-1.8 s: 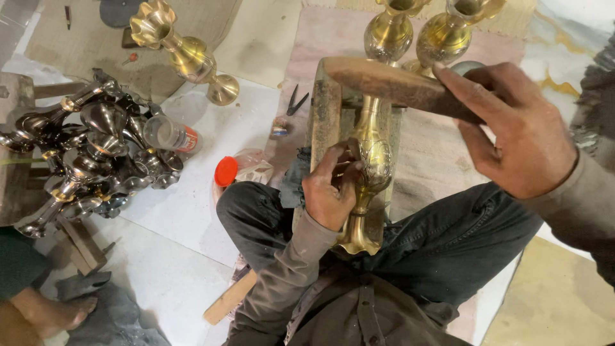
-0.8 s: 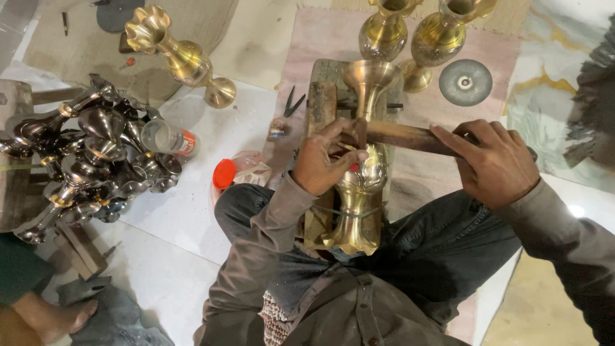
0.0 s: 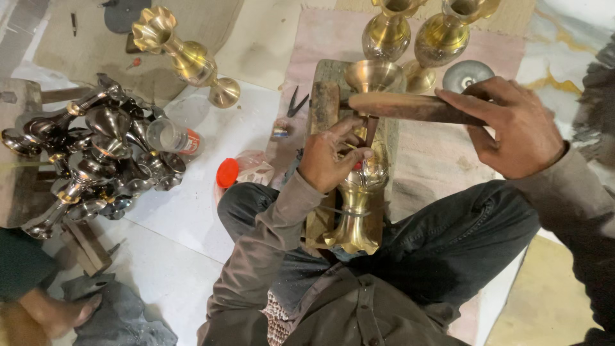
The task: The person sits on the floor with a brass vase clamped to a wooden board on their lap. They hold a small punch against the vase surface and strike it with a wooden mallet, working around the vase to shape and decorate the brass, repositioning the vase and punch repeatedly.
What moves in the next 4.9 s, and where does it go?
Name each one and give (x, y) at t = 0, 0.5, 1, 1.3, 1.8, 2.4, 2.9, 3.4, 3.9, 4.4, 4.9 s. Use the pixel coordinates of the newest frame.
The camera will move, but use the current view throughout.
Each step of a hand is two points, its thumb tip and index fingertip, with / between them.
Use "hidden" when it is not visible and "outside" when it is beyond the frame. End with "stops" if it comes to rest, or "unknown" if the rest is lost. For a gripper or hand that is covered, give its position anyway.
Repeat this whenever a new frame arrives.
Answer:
wooden mallet stick: (437, 110) (463, 107) (436, 123) (449, 105) (445, 105) (427, 160) (453, 136) (463, 144) (457, 162) (456, 179) (458, 160)
small metal punch with red band: (370, 137) (361, 134) (369, 137) (371, 138) (371, 138) (369, 152) (373, 154) (377, 159) (383, 163) (380, 171) (368, 170)
left hand: (371, 154)/(361, 123) (366, 151)/(355, 114) (371, 153)/(365, 120) (372, 153)/(368, 121) (371, 154)/(371, 121) (369, 167)/(368, 135) (371, 167)/(375, 136) (370, 166)/(374, 142) (375, 173)/(392, 155) (372, 180)/(390, 163) (360, 170)/(367, 159)
right hand: (468, 127)/(444, 89) (469, 141)/(472, 95) (464, 146)/(443, 113) (463, 133)/(457, 86) (458, 134)/(447, 93) (447, 182)/(433, 148) (465, 168)/(469, 122) (476, 176)/(482, 127) (470, 189)/(478, 147) (476, 202)/(482, 168) (489, 177)/(452, 144)

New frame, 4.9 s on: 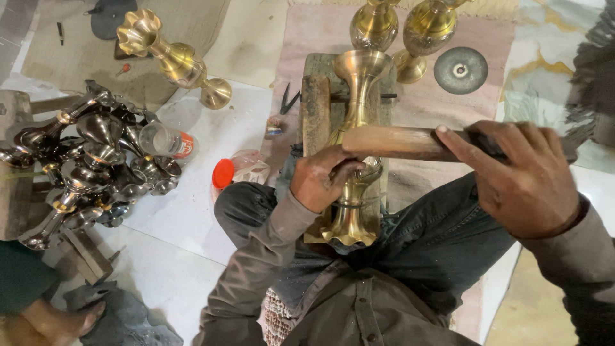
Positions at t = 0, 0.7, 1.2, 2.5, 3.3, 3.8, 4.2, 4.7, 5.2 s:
wooden mallet stick: (452, 146) (446, 136) (433, 140) (440, 145) (427, 162) (457, 176) (438, 180) (427, 161) (435, 144)
small metal punch with red band: (363, 162) (345, 161) (355, 157) (356, 158) (362, 169) (366, 176) (357, 176) (347, 154) (348, 153)
left hand: (355, 163)/(361, 151) (354, 163)/(352, 149) (348, 165)/(357, 143) (351, 166)/(356, 146) (349, 173)/(360, 160) (344, 177)/(364, 164) (350, 182)/(360, 179) (355, 162)/(351, 136) (356, 159)/(353, 133)
right hand: (483, 161)/(444, 130) (468, 148)/(428, 121) (467, 158)/(436, 126) (471, 171)/(447, 132) (461, 179)/(449, 148) (469, 192)/(466, 167) (471, 198)/(450, 175) (453, 184)/(436, 151) (462, 168)/(437, 131)

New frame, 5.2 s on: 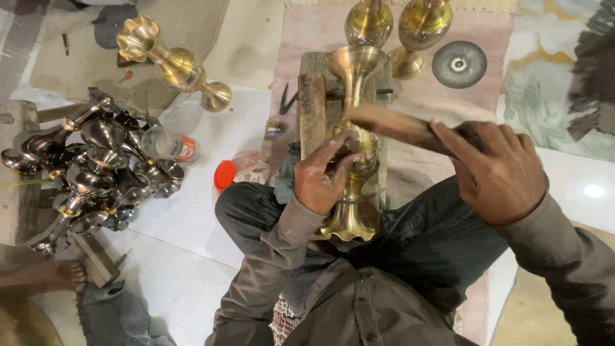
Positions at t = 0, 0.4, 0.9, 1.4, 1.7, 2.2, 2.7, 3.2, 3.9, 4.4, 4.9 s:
wooden mallet stick: (432, 137) (438, 123) (439, 140) (451, 144) (449, 146) (470, 155) (476, 171) (437, 169) (440, 201) (436, 177) (425, 172)
small metal punch with red band: (346, 150) (356, 152) (364, 151) (365, 152) (370, 153) (372, 156) (371, 164) (363, 171) (368, 184) (308, 111) (323, 110)
left hand: (354, 156)/(350, 130) (353, 157)/(358, 133) (362, 156)/(367, 143) (361, 158)/(365, 139) (361, 158)/(372, 141) (357, 161)/(372, 141) (351, 173)/(378, 149) (355, 170)/(371, 164) (356, 192)/(387, 180) (314, 117)/(306, 90) (329, 120)/(324, 90)
right hand: (461, 161)/(434, 125) (464, 152)/(441, 111) (463, 161)/(454, 115) (474, 168)/(451, 129) (469, 167)/(461, 129) (467, 176)/(465, 137) (464, 179)/(490, 147) (460, 185)/(447, 159) (453, 201)/(453, 192) (444, 202)/(446, 167) (434, 197)/(434, 160)

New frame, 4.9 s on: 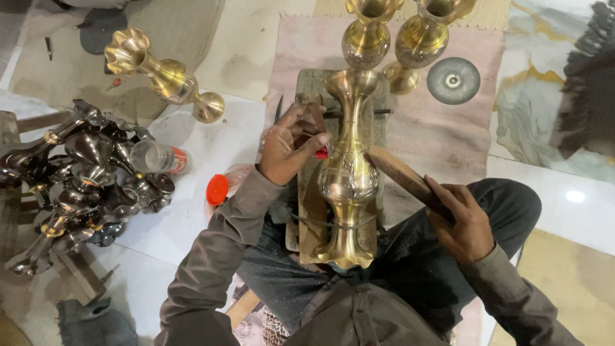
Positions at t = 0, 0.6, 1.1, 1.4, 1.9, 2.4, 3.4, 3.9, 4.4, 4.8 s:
wooden mallet stick: (421, 189) (424, 177) (430, 170) (466, 144) (440, 118) (414, 83) (424, 144) (447, 149) (464, 161) (451, 168)
small metal punch with red band: (319, 127) (366, 129) (378, 135) (378, 134) (365, 126) (348, 122) (362, 126) (376, 130) (387, 143) (391, 153)
left hand: (325, 138)/(321, 107) (362, 142)/(373, 106) (367, 152)/(392, 129) (367, 152)/(389, 124) (358, 143)/(364, 108) (351, 139)/(340, 105) (359, 142)/(361, 102) (365, 148)/(380, 113) (372, 154)/(398, 131) (374, 161)/(403, 146)
right hand: (429, 214)/(429, 178) (436, 203)/(431, 165) (456, 193)/(439, 156) (469, 169)/(471, 126) (457, 140)/(446, 100) (440, 98)/(421, 64) (446, 161)/(422, 130) (455, 175)/(453, 142) (459, 184)/(469, 143) (459, 195)/(464, 160)

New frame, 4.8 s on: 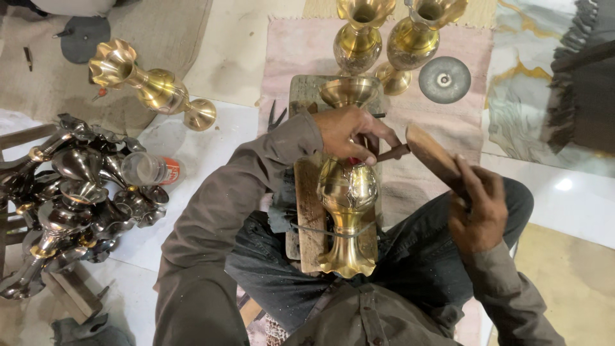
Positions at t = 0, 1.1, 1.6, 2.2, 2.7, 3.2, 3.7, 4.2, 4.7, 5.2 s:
wooden mallet stick: (447, 168) (432, 185) (421, 174) (457, 126) (450, 125) (446, 110) (423, 165) (447, 151) (458, 136) (470, 118)
small metal punch with red band: (387, 156) (380, 126) (375, 134) (375, 134) (374, 134) (371, 131) (378, 135) (382, 139) (382, 141) (378, 135)
left hand: (371, 165)/(399, 149) (372, 145)/(390, 104) (367, 153)/(387, 129) (367, 154)/(388, 129) (366, 153)/(386, 127) (363, 150)/(373, 115) (367, 153)/(388, 124) (371, 153)/(393, 126) (368, 156)/(391, 130) (366, 152)/(384, 123)
right hand: (455, 195)/(460, 161) (433, 210)/(438, 174) (438, 196)/(427, 160) (451, 164)/(463, 124) (444, 163)/(454, 123) (447, 148)/(458, 108) (435, 188)/(421, 154) (447, 175)/(452, 135) (448, 172)/(458, 139) (458, 158)/(476, 113)

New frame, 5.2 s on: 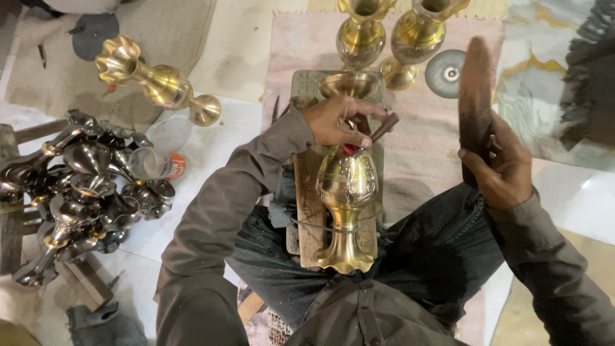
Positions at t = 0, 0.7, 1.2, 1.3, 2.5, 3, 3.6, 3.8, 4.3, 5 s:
wooden mallet stick: (476, 113) (458, 113) (440, 74) (432, 104) (441, 93) (440, 116) (466, 130) (461, 142) (480, 160) (408, 170)
small metal punch with red band: (381, 131) (377, 126) (364, 119) (362, 119) (368, 117) (372, 120) (379, 127) (382, 131) (387, 145) (327, 112)
left hand: (368, 147)/(387, 118) (369, 144)/(380, 112) (360, 137)/(358, 102) (359, 135)/(359, 105) (366, 137)/(370, 97) (365, 141)/(371, 102) (365, 144)/(381, 109) (371, 146)/(390, 115) (371, 155)/(396, 137) (331, 117)/(328, 92)
right hand: (463, 154)/(482, 108) (453, 143)/(456, 99) (450, 115)/(440, 75) (457, 123)/(434, 87) (448, 131)/(449, 86) (453, 139)/(454, 99) (461, 157)/(468, 117) (464, 163)/(468, 124) (462, 174)/(475, 146) (386, 201)/(392, 183)

